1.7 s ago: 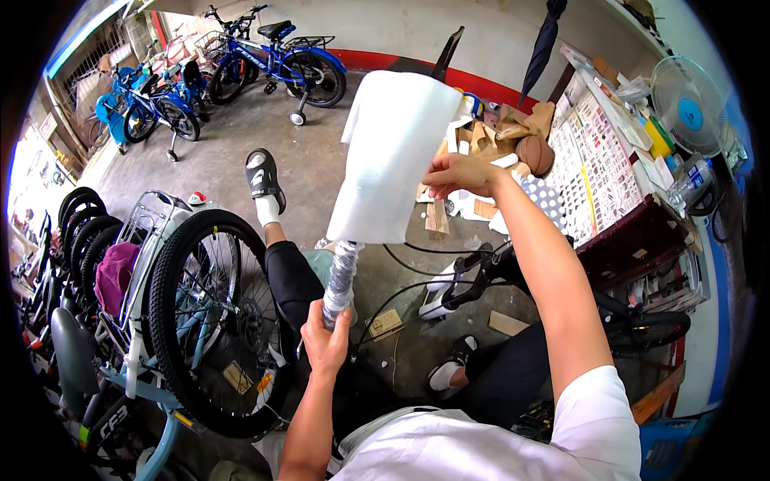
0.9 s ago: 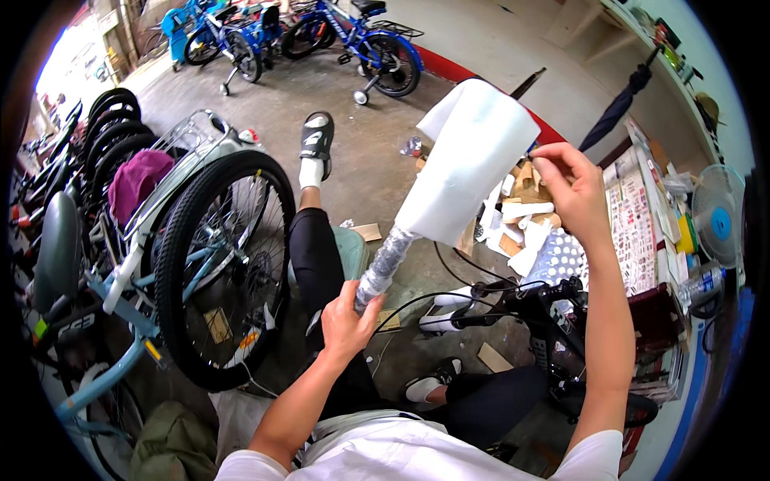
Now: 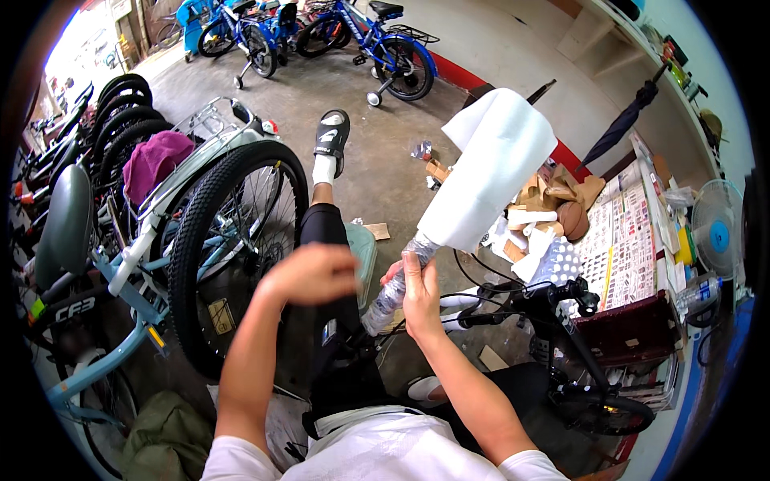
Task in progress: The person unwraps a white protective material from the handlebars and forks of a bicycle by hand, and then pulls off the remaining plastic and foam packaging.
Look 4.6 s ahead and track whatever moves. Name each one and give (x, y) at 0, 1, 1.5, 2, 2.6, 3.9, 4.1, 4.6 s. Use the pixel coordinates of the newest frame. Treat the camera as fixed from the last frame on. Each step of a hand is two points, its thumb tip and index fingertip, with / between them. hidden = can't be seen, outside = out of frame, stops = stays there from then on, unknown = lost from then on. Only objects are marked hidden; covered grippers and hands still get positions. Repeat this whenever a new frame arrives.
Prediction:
white foam wrapping sheet: (490, 166) (466, 174) (475, 195) (591, 217) (460, 162) (466, 196) (474, 194) (467, 218)
black handlebar with plastic wrap: (389, 301) (388, 298) (379, 279) (374, 271) (380, 294) (411, 291) (420, 283) (437, 285)
left hand: (352, 289)/(357, 266) (403, 153)/(391, 175) (447, 181)/(435, 182) (628, 135)/(609, 130) (493, 104)/(477, 116) (475, 150)/(464, 162) (482, 153)/(470, 164) (471, 181)/(461, 191)
right hand: (412, 252)/(404, 257) (410, 259)/(399, 262) (382, 248)/(378, 250) (372, 249)/(381, 251) (389, 276)/(398, 284) (420, 275)/(438, 281) (426, 269)/(442, 274) (432, 286)/(444, 280)

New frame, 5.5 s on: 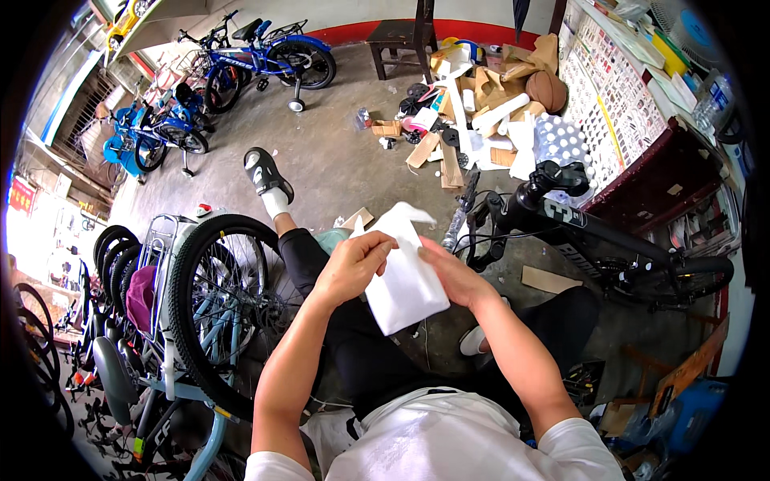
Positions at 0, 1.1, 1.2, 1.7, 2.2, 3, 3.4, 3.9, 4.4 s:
white foam wrapping sheet: (403, 274) (407, 212) (417, 208) (419, 218) (412, 231) (410, 239) (414, 237) (425, 243) (427, 233)
left hand: (387, 247)/(392, 251) (346, 267)/(334, 271) (344, 267)/(334, 267) (356, 237)/(363, 234) (382, 225)/(378, 216) (373, 219)/(360, 225) (379, 217)/(388, 231) (394, 222)/(408, 226) (418, 229)/(392, 222)
right hand: (417, 253)/(412, 240) (419, 231)/(448, 198) (425, 226)/(455, 192) (423, 236)/(452, 192) (426, 247)/(445, 200) (438, 241)/(422, 225) (432, 249)/(422, 221) (426, 276)/(429, 220) (424, 266)/(448, 201)

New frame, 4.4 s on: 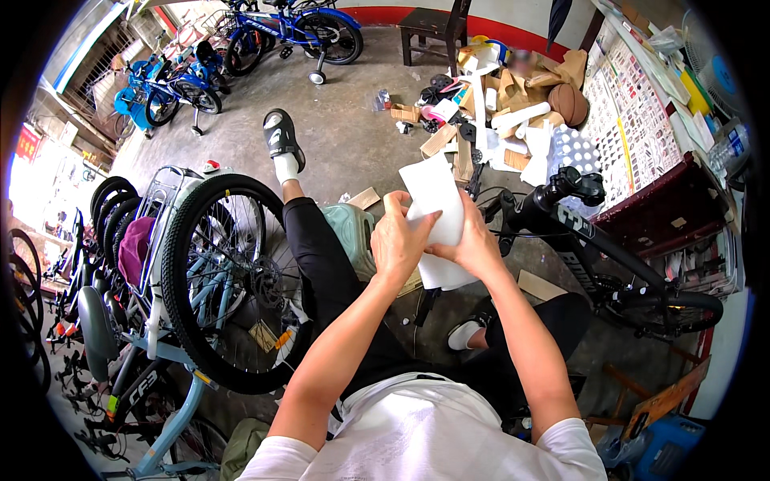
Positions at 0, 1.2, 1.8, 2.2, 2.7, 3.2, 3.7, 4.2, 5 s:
white foam wrapping sheet: (438, 219) (438, 239) (452, 238) (464, 229) (463, 228) (443, 237) (440, 226) (420, 225) (364, 233)
left hand: (430, 213)/(405, 203) (424, 212)/(422, 220) (429, 216)/(433, 220) (444, 249)/(440, 255) (429, 266)/(426, 271) (423, 263)/(422, 267) (396, 260)/(397, 262) (414, 245)/(409, 237) (354, 247)/(360, 244)
right hand: (429, 251)/(462, 190) (441, 238)/(439, 222) (446, 222)/(448, 208) (465, 209)/(458, 206) (465, 209)/(450, 210) (448, 213)/(429, 218) (437, 210)/(443, 193) (428, 208)/(437, 196) (432, 262)/(432, 268)

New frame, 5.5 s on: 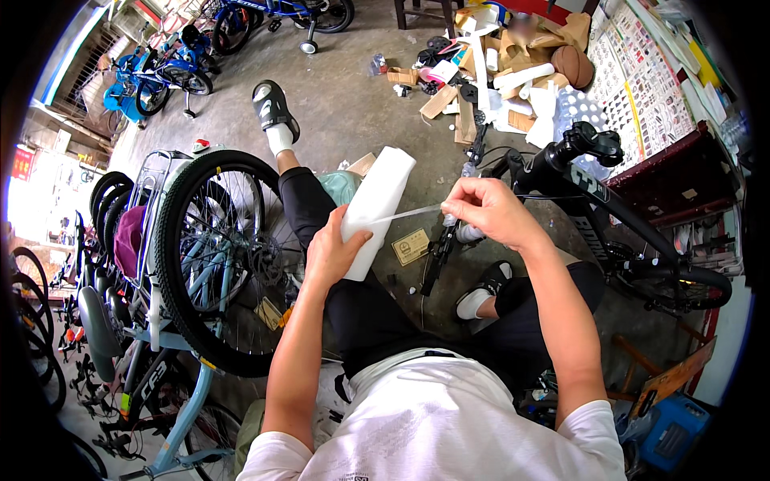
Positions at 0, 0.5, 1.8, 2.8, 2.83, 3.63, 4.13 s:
white foam wrapping sheet: (373, 212) (384, 206) (411, 226) (364, 183) (362, 180) (365, 173) (413, 218)
clear tape strip: (405, 214) (420, 208) (471, 190) (438, 227) (435, 229) hidden hidden
left hand: (368, 233)/(347, 209) (362, 243)/(349, 211) (385, 261)/(378, 232) (354, 225)/(336, 213) (352, 224)/(334, 211) (334, 222)/(318, 197) (363, 249)/(359, 216)
right hand: (443, 208)/(450, 213) (458, 195)/(463, 204) (516, 160)/(512, 172) (490, 302)/(492, 282) (488, 300)/(489, 281) (468, 270)/(468, 255) (444, 235)/(431, 161)

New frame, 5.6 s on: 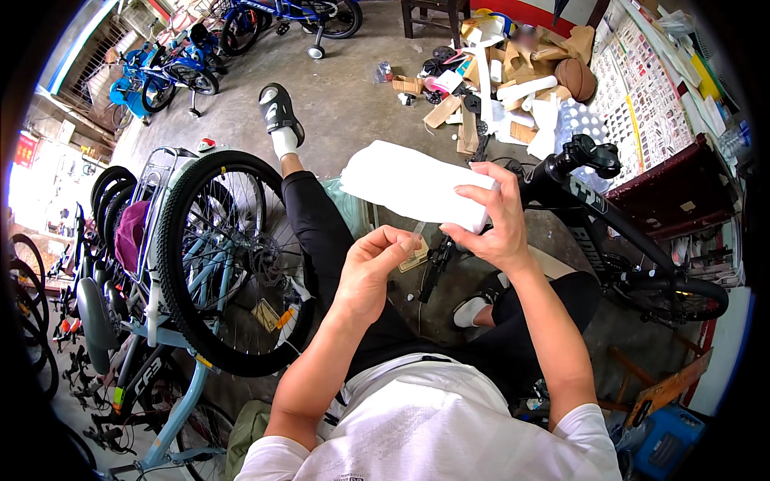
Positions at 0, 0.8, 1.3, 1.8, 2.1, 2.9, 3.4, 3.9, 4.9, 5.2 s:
white foam wrapping sheet: (415, 186) (423, 188) (424, 208) (413, 228) (403, 227) (410, 217) (411, 208) (405, 205) (414, 185) (416, 188)
left hand: (408, 241)/(410, 248) (391, 229)/(396, 240) (402, 196)/(410, 204) (413, 208)/(416, 216) (422, 229)/(418, 234) (400, 247)/(393, 246) (390, 225)/(394, 226) (408, 213)/(407, 205) (433, 230)/(427, 230) (429, 230)/(427, 231)
right hand: (447, 226)/(463, 188) (449, 227)/(455, 199) (444, 224)/(455, 191) (429, 244)/(457, 194) (431, 249)/(453, 203) (448, 237)/(448, 215) (451, 229)/(451, 206) (449, 232)/(448, 200) (450, 225)/(455, 191) (451, 226)/(456, 192)

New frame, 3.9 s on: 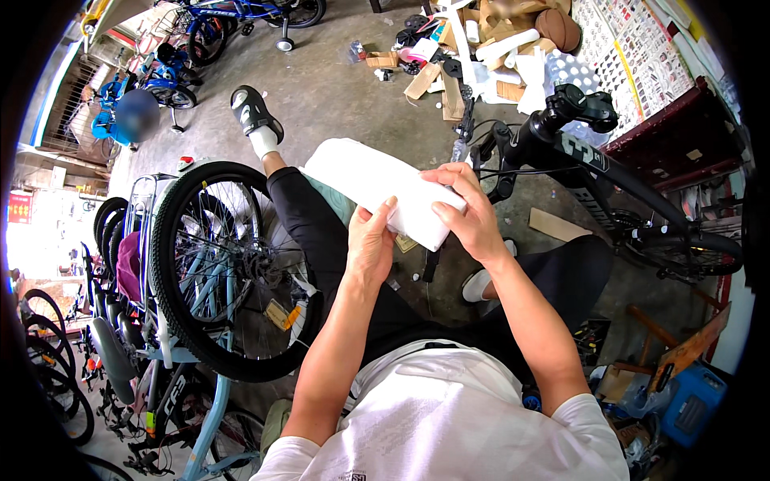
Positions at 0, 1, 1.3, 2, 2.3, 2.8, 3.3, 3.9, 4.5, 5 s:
white foam wrapping sheet: (385, 190) (392, 167) (394, 169) (400, 161) (401, 159) (403, 157) (399, 162) (404, 158) (396, 156) (396, 152)
clear tape strip: hidden hidden hidden (407, 210) (406, 213) (405, 223) (407, 222) (409, 220) (423, 230) (424, 218)
left hand: (390, 197)/(389, 188) (418, 213)/(412, 213) (409, 216)/(407, 216) (386, 246)/(390, 259) (380, 236)/(384, 264) (398, 247)/(399, 245) (390, 245)/(403, 253) (396, 249)/(395, 236) (394, 274)/(411, 257) (417, 275)/(417, 251)
right hand: (434, 212)/(429, 179) (437, 204)/(437, 166) (438, 204)/(438, 168) (442, 197)/(446, 159) unknown

